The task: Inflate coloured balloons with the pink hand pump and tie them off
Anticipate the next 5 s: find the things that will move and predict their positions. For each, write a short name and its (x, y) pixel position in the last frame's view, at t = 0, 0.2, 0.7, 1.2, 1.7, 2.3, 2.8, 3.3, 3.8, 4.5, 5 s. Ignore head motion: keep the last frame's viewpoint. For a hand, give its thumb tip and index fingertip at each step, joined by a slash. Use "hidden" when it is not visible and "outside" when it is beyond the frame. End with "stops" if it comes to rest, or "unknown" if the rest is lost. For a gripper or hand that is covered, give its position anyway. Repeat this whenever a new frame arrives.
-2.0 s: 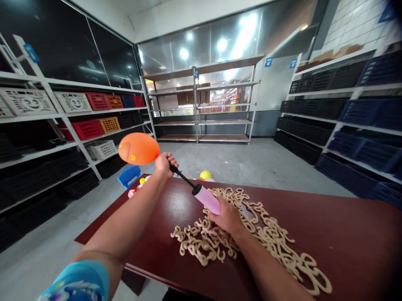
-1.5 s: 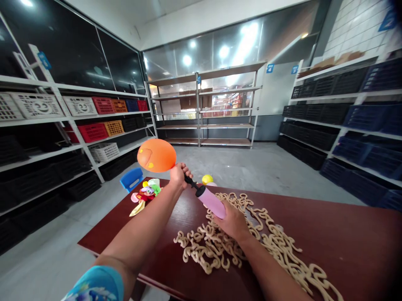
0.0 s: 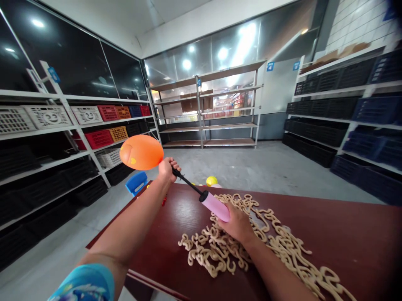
orange balloon: (142, 152) (160, 160) (136, 152) (160, 160) (135, 146) (164, 162) (129, 148) (166, 159) (137, 150) (168, 158) (133, 146)
left hand: (174, 160)/(171, 161) (190, 172)/(187, 173) (170, 161)/(167, 161) (190, 173)/(186, 174) (170, 158)/(166, 158) (193, 177)/(190, 177) (164, 161)/(160, 161) (192, 176)/(190, 175) (169, 163)/(166, 162) (194, 175)/(190, 177) (167, 161)/(163, 161)

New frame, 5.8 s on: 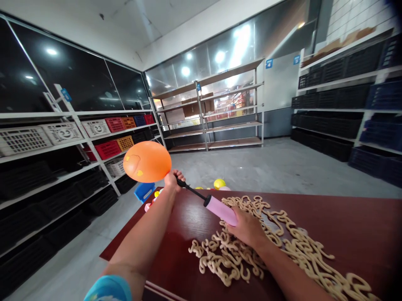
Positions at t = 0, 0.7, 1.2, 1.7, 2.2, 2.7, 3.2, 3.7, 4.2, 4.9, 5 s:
orange balloon: (147, 161) (170, 166) (135, 156) (168, 164) (140, 161) (165, 170) (139, 163) (161, 169) (137, 163) (146, 168) (140, 160)
left hand: (178, 172)/(174, 173) (198, 181)/(193, 185) (169, 169)/(164, 170) (198, 182)/(195, 184) (175, 173)/(170, 174) (195, 184)/(191, 186) (174, 174)/(170, 175) (193, 184)/(189, 186) (173, 174)/(168, 176) (182, 178)/(177, 180) (175, 173)/(171, 174)

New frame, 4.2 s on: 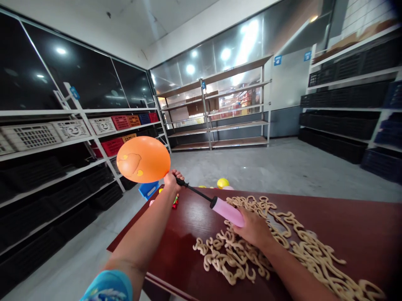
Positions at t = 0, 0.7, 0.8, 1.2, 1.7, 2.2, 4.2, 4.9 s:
orange balloon: (143, 160) (152, 165) (146, 157) (160, 163) (152, 158) (167, 165) (233, 179) (241, 182)
pink hand pump: (224, 209) (223, 209) (223, 208) (224, 208) (223, 206) (226, 208) (241, 233) (241, 233)
left hand: (178, 172)/(173, 173) (186, 176)/(182, 177) (180, 171)/(176, 172) (194, 177)/(190, 178) (186, 171)/(182, 172) (199, 180)/(196, 182) (222, 220)/(219, 220) (219, 206)/(217, 213)
right hand: (237, 222)/(236, 211) (235, 222)/(234, 208) (236, 221)/(234, 207) (235, 222)/(236, 211) (236, 221)/(235, 208) (235, 222)/(236, 209) (210, 210)/(210, 212) (218, 203)/(215, 206)

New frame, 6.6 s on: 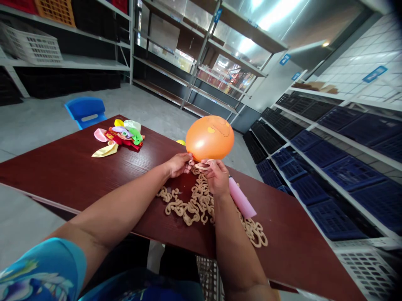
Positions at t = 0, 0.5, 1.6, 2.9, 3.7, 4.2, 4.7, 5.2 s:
orange balloon: (210, 139) (206, 141) (220, 146) (216, 137) (205, 139) (206, 138) (204, 135) (208, 134)
small white balloon tie: (200, 166) (203, 166) (197, 159) (194, 158) (193, 158) (197, 161) (197, 162) (200, 161)
left hand: (194, 155)/(193, 159) (194, 153)/(192, 159) (198, 159)/(196, 167) (197, 156)/(193, 160) (194, 153)/(192, 163) (197, 158)/(195, 167) (198, 162)/(195, 168) (200, 160)/(198, 167)
right hand: (213, 162)/(210, 164) (211, 162)/(209, 165) (200, 145)/(196, 151) (200, 161)/(194, 157) (197, 164)/(194, 163) (199, 163)/(199, 161) (198, 165)/(198, 166) (202, 162)/(202, 164)

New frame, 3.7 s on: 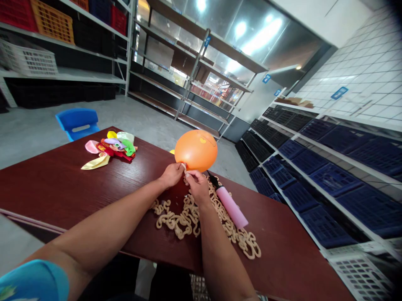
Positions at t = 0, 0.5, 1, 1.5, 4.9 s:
orange balloon: (196, 150) (197, 149) (196, 147) (200, 146) (204, 145)
small white balloon tie: (185, 169) (188, 171) (189, 172) (192, 171) (195, 150)
left hand: (186, 164)/(184, 174) (189, 169)/(187, 178) (189, 172)/(187, 178) (192, 170)/(190, 177) (187, 160)/(184, 158)

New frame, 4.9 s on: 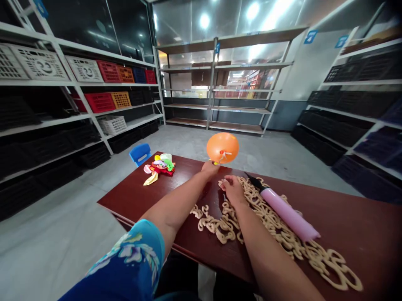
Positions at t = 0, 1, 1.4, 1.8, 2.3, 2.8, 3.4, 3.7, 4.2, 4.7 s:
orange balloon: (222, 148) (248, 171) (248, 171) hidden hidden hidden hidden hidden hidden hidden
pink hand pump: (282, 209) (282, 209) (282, 209) (282, 209) (282, 209) (282, 209) (282, 209) (278, 207) (258, 198) (242, 202)
red balloon: hidden (169, 166) (184, 171) (201, 176) (223, 180) (211, 174) (206, 175) (201, 171) (197, 167) (193, 166)
left hand: (218, 166)/(216, 165) (170, 172)/(170, 172) unknown
right hand: (224, 180)/(225, 178) (223, 181)/(223, 178) (223, 181)/(223, 178) (223, 176)/(221, 174) (223, 175)/(223, 174) (216, 183)/(213, 180) (229, 169)/(230, 164) (271, 190)/(279, 190) (265, 215)/(269, 200) (251, 221)/(252, 204)

